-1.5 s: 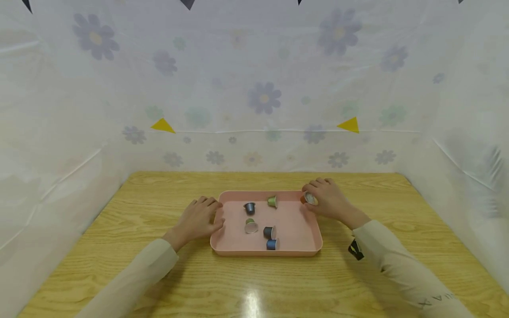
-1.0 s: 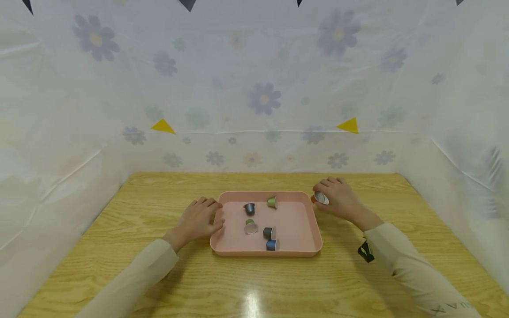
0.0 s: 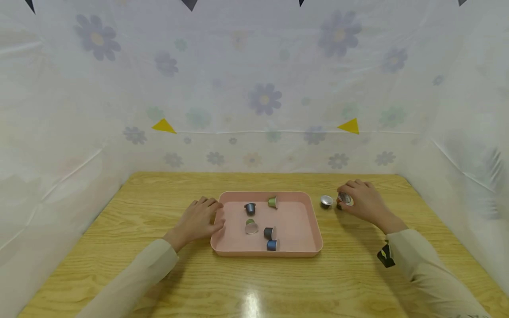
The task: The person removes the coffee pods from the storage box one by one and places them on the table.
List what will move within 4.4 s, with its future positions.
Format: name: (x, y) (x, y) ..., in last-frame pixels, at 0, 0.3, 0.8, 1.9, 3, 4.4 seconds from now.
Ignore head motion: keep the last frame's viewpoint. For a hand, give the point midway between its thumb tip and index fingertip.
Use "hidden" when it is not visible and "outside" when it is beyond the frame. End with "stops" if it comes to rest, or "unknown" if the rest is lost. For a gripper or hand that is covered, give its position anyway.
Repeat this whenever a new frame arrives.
orange coffee pod with striped lid: (345, 199) (352, 199) (361, 201) (358, 203) stops
right hand: (341, 199) (348, 199) (357, 201) (356, 205) (348, 200) (317, 210)

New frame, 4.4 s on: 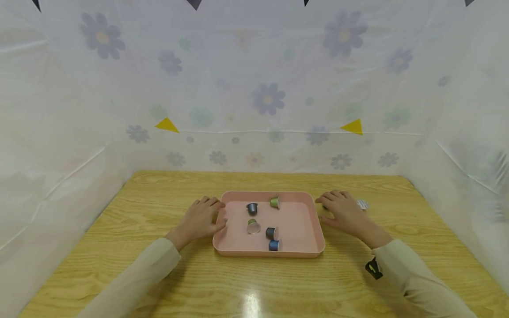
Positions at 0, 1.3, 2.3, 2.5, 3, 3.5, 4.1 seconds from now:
right hand: (319, 211) (292, 224) (273, 230) stops

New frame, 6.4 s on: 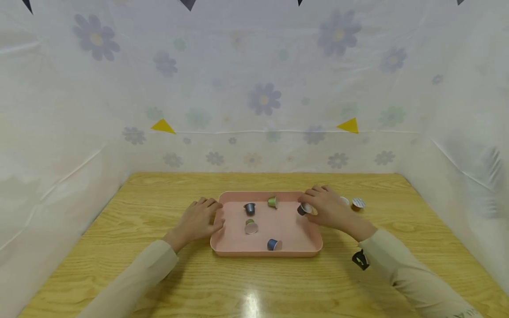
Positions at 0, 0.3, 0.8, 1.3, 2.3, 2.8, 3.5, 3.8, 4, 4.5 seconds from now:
black coffee pod: (304, 209) (311, 206) (322, 207) (326, 214) stops
right hand: (304, 210) (310, 207) (322, 208) (325, 214) (329, 217) (329, 216) (325, 211) (320, 211) (317, 211) (308, 217)

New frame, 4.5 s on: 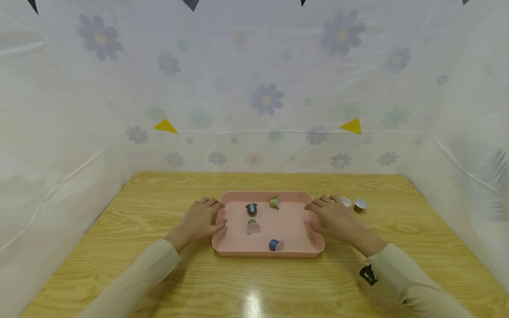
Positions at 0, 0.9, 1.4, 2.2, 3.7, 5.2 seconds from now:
blue coffee pod: (276, 245) (276, 245) (276, 245) (273, 245) (276, 238) (288, 230)
right hand: (310, 217) (295, 228) (286, 232) (275, 239) (278, 241) (288, 233)

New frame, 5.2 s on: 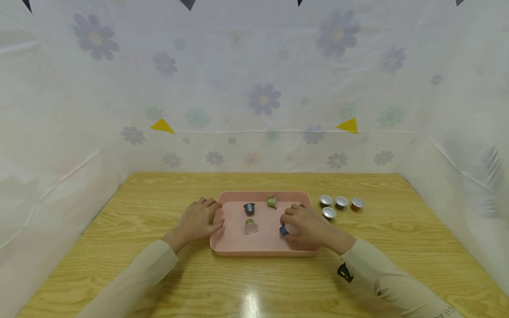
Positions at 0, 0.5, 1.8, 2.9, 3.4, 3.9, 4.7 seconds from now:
blue coffee pod: (285, 230) (295, 224) (324, 208) (343, 209) (345, 214) stops
right hand: (286, 232) (294, 225) (321, 208) (343, 210) (345, 215) stops

